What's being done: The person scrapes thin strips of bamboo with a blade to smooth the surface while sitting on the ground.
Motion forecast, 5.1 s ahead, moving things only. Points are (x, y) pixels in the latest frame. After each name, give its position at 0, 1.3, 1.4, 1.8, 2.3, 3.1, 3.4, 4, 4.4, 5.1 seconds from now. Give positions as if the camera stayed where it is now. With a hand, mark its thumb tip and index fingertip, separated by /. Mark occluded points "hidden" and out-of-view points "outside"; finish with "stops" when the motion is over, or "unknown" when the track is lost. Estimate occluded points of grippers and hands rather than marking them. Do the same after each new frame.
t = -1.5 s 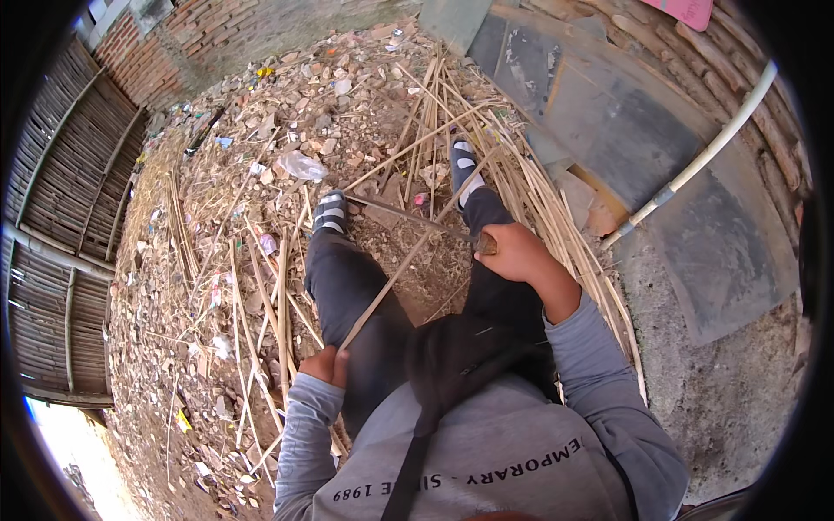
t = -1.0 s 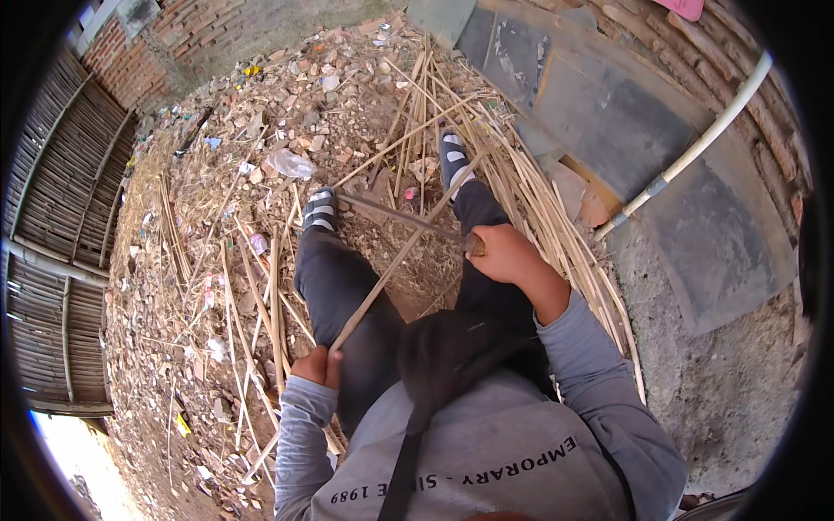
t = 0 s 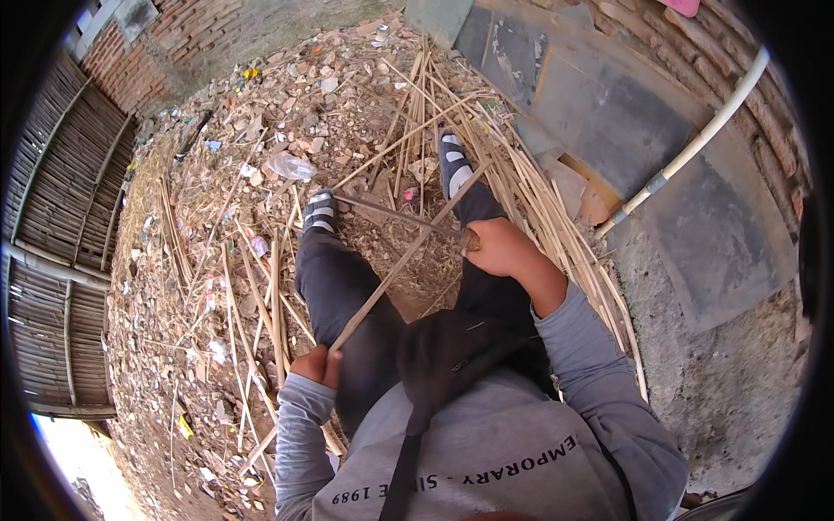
long knife with wooden handle: (404, 218) (388, 252) (390, 243) (389, 249) (410, 216) (385, 259) (428, 190) (416, 201) (392, 248) (435, 205)
right hand: (465, 252)/(473, 241) (453, 273)/(461, 261) (454, 269)/(462, 256) (453, 271)/(460, 259) (464, 253)/(471, 242) (452, 279)/(458, 266) (471, 230)/(478, 220) (466, 239)/(476, 232) (455, 274)/(463, 262) (475, 250)/(483, 233)

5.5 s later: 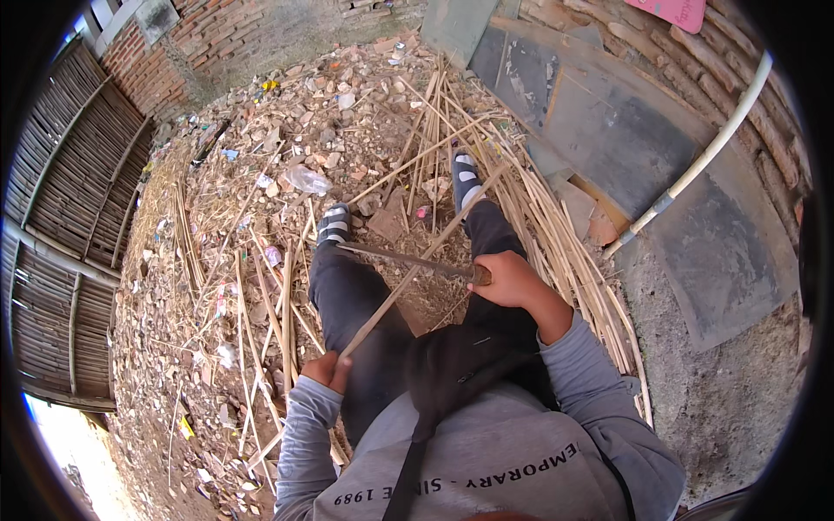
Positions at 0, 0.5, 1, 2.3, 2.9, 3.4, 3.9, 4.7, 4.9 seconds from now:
long knife with wooden handle: (414, 260) (427, 236) (426, 235) (443, 233) (465, 212) (465, 211) (468, 214) (473, 219) (462, 237)
right hand: (472, 288)/(480, 276) (474, 278)/(484, 269) (477, 279)/(486, 268) (486, 283)/(494, 267) (490, 270)/(501, 265) (488, 269)/(501, 264) (490, 273)/(502, 267) (493, 277)/(505, 270) (497, 281)/(506, 270)

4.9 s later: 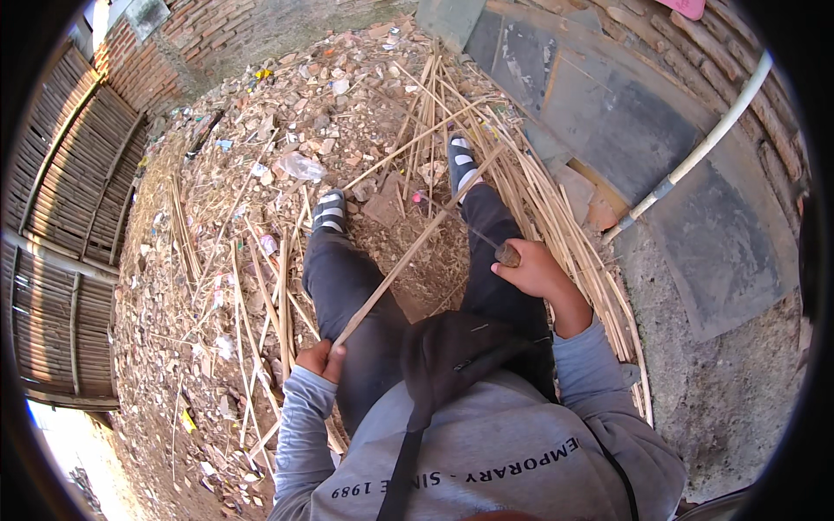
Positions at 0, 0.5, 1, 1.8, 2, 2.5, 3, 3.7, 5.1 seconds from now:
long knife with wooden handle: (459, 221) (441, 224) (432, 226) (434, 217) (422, 243) (440, 211) (434, 214) (412, 257) (437, 215)
right hand: (494, 266)/(504, 255) (497, 263)/(504, 253) (487, 268)/(497, 261) (492, 260)/(502, 252) (487, 273)/(497, 264) (494, 258)/(504, 251) (490, 259)/(499, 247) (477, 284)/(484, 269) (484, 264)/(494, 252)

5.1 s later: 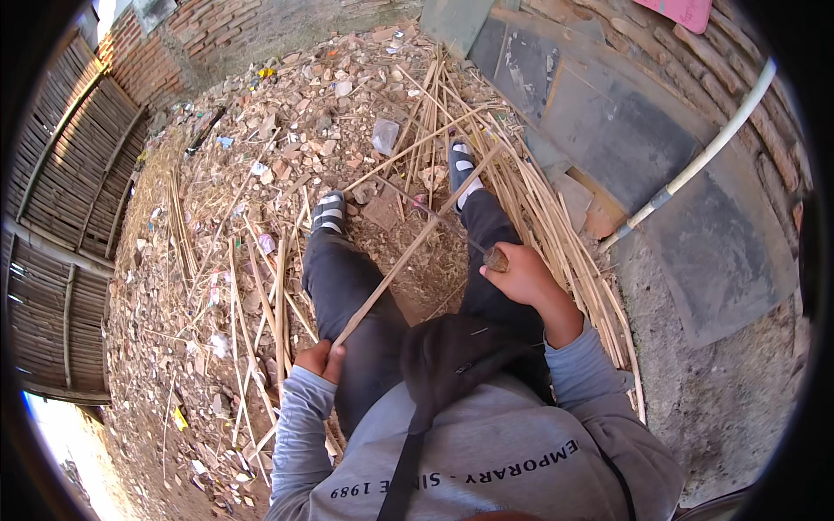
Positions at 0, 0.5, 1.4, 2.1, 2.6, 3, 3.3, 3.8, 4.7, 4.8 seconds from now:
long knife with wooden handle: (438, 219) (449, 208) (417, 247) (417, 248) (426, 240) (437, 228) (429, 233) (419, 244) (428, 238) (427, 238)
right hand: (483, 268)/(493, 257) (491, 263)/(502, 248) (473, 290)/(482, 277) (474, 290)/(486, 280) (479, 289)/(489, 278) (483, 275)/(494, 263) (482, 279)/(492, 267) stops

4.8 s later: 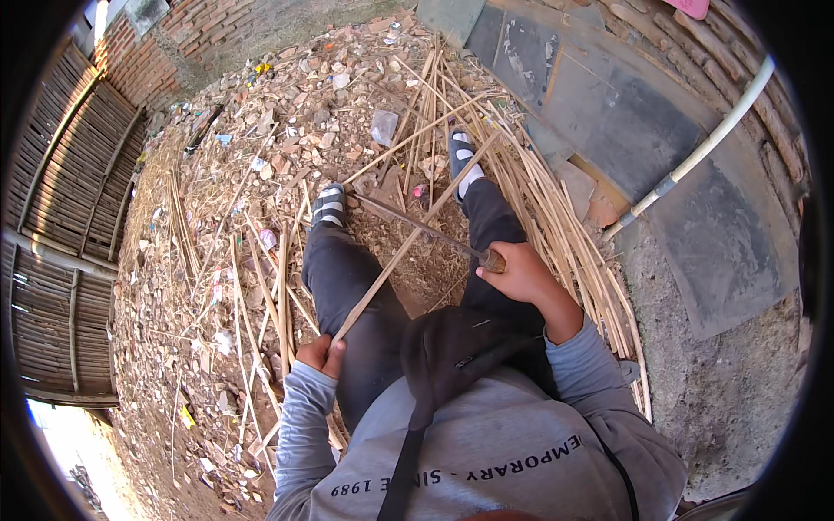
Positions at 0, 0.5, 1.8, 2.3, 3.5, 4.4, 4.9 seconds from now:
long knife with wooden handle: (427, 229) (428, 230) (428, 230) (429, 230) (435, 232) (430, 230) (442, 214)

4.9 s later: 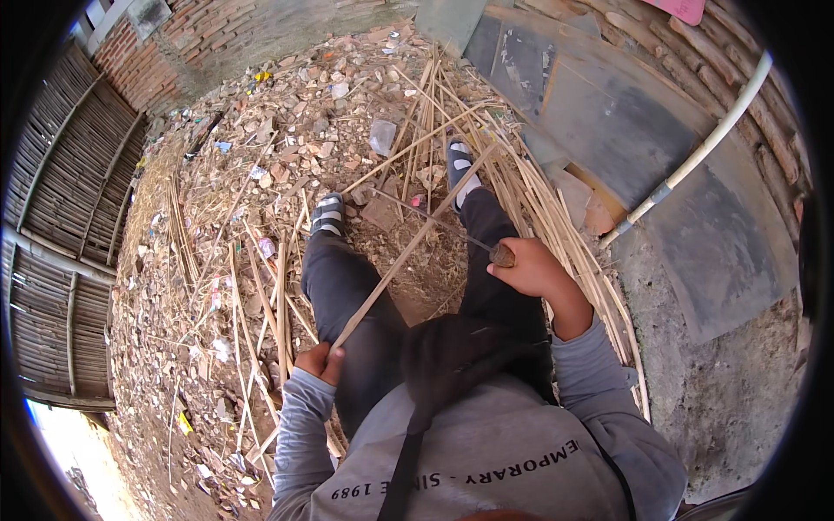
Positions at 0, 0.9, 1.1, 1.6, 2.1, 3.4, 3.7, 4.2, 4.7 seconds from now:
long knife with wooden handle: (440, 223) (422, 234) (414, 259) (421, 247) (436, 232) (440, 211) (404, 269) (408, 264) (408, 258)
right hand: (490, 270)/(501, 260) (479, 282)/(493, 270) (478, 293)/(489, 280) (481, 288)/(494, 274) (488, 279)/(498, 265) (484, 266)/(496, 257) (471, 285)/(479, 273) stops

